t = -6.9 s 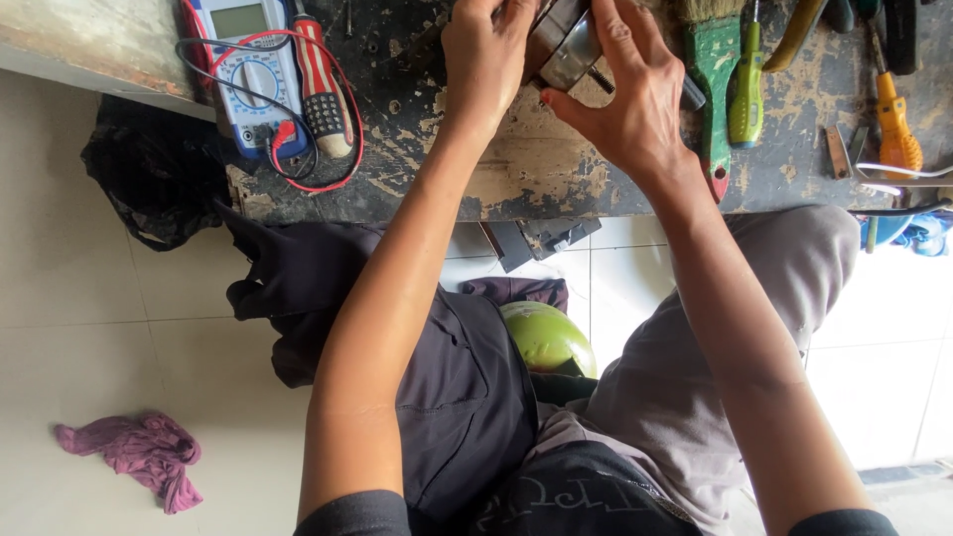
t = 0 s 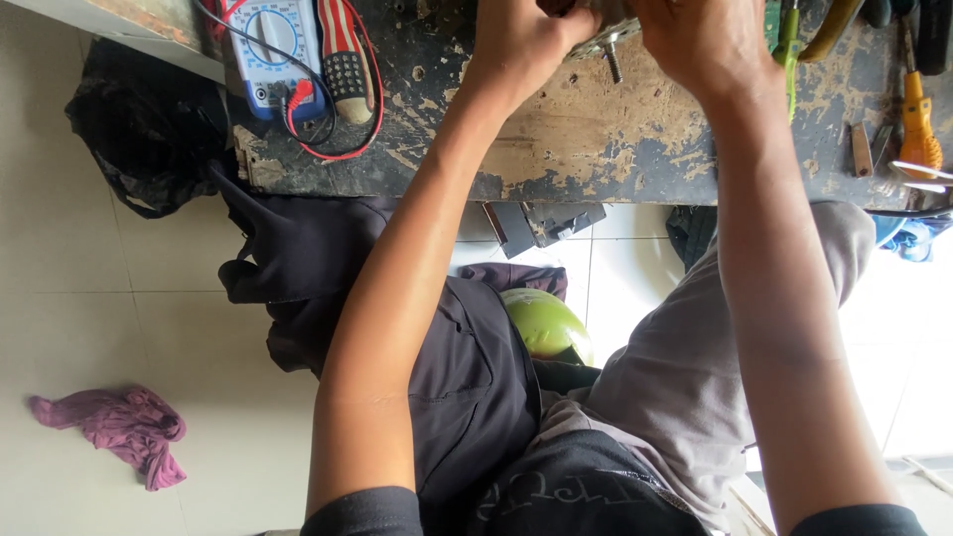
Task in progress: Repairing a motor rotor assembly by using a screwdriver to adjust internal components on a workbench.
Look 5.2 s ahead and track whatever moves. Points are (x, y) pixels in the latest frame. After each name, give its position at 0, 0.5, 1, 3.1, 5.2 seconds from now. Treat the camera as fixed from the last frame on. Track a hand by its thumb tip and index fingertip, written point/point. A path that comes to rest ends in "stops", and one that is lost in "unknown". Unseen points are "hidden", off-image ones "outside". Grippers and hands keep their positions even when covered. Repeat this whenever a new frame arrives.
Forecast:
black-handled screwdriver: hidden hidden hidden (693, 60) (670, 56)

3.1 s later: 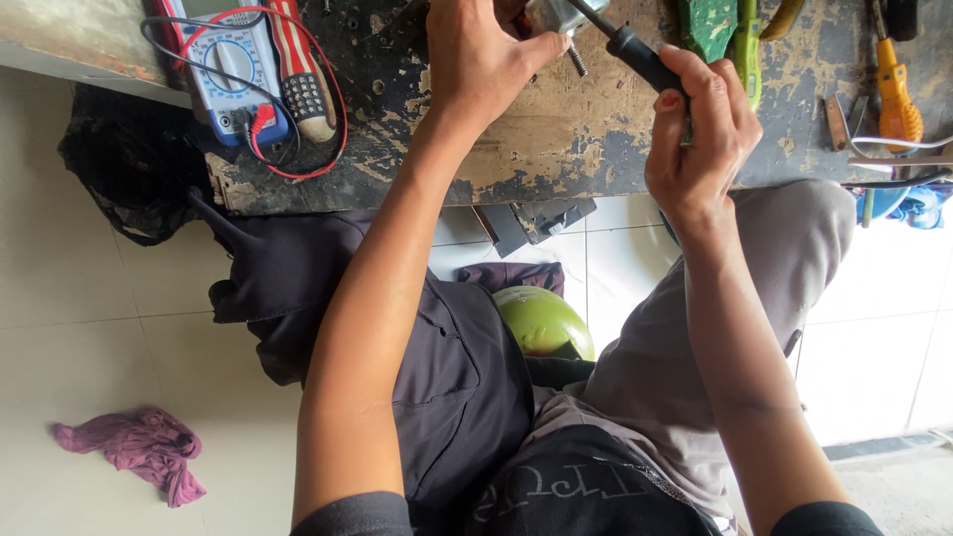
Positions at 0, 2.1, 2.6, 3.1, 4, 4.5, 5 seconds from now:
black-handled screwdriver: (637, 57) (616, 53) (623, 55) (618, 59) stops
left hand: (557, 34)/outside (559, 25)/(518, 10) unknown
right hand: (679, 87)/(665, 53) (632, 73)/(632, 50) (617, 62)/(638, 55) (607, 69)/(632, 61) (600, 71)/(629, 61) (610, 66)/(618, 71) (622, 49)/(610, 81)

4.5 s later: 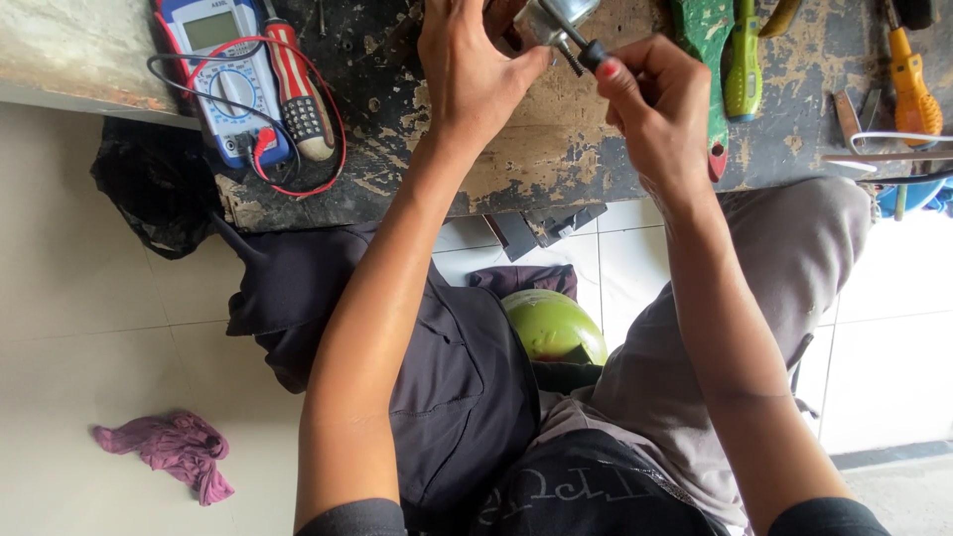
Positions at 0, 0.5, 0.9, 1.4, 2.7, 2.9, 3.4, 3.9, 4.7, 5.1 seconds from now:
black-handled screwdriver: (602, 64) (599, 67) (596, 69) (594, 69) (598, 76) stops
left hand: (540, 42)/outside (541, 40)/outside (543, 38)/outside (542, 41)/outside (548, 44)/outside (546, 43)/outside (545, 44)/(509, 2) stops
right hand: (595, 72)/(605, 76) (607, 55)/(598, 86) (602, 58)/(585, 85) (593, 68)/(596, 83) (588, 71)/(607, 56) (597, 67)/(611, 53) (595, 65)/(590, 77) (592, 72)/(586, 79) (604, 58)/(596, 85) (593, 72)/(586, 82)

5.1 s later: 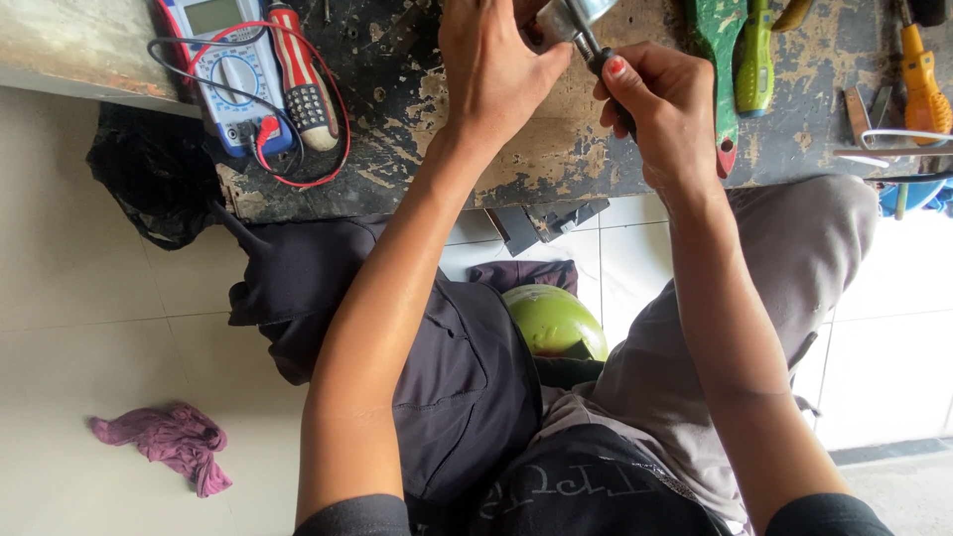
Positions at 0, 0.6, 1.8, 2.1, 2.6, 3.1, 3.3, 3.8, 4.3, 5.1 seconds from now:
small silver electric motor: (558, 9) (559, 8) (558, 12) (556, 12) (547, 12) outside outside outside stops
black-handled screwdriver: (609, 74) (614, 75) (616, 79) (618, 82) (614, 54) outside (614, 0) (607, 5) (619, 4) outside
left hand: (559, 31)/outside (559, 33)/outside (560, 30)/(532, 8) (559, 28)/(530, 16) (558, 27)/outside outside outside outside (572, 1)/outside (565, 4)/outside
right hand: (606, 64)/(599, 75) (606, 68)/(608, 66) (616, 54)/(616, 45) (609, 75)/(623, 37) (601, 55)/(620, 42) outside (615, 7)/outside (608, 11)/outside outside (620, 18)/outside

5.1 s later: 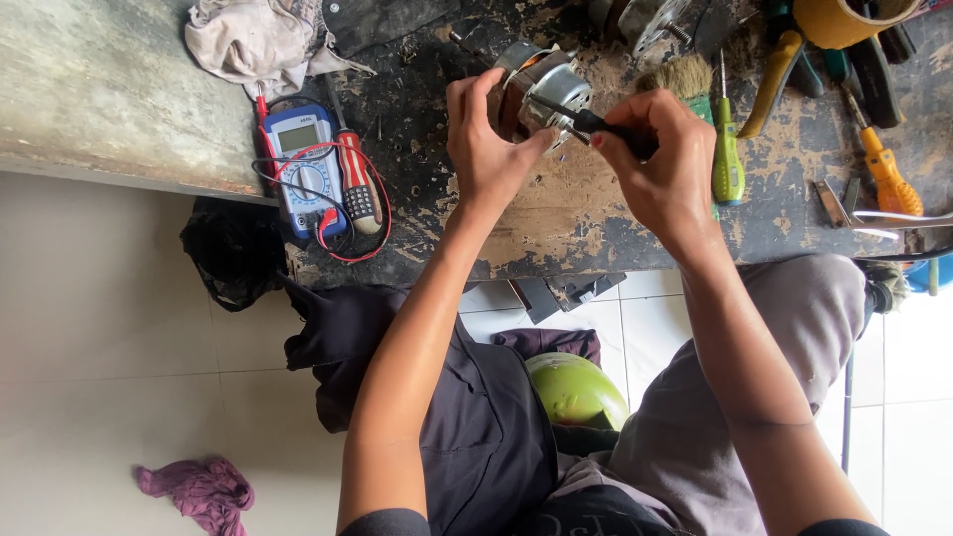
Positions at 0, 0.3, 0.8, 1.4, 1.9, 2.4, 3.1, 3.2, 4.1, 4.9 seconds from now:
black-handled screwdriver: (599, 128) (599, 131) (601, 132) (597, 128) (593, 134) (593, 137) (602, 138) (602, 136) (602, 145) (601, 147)

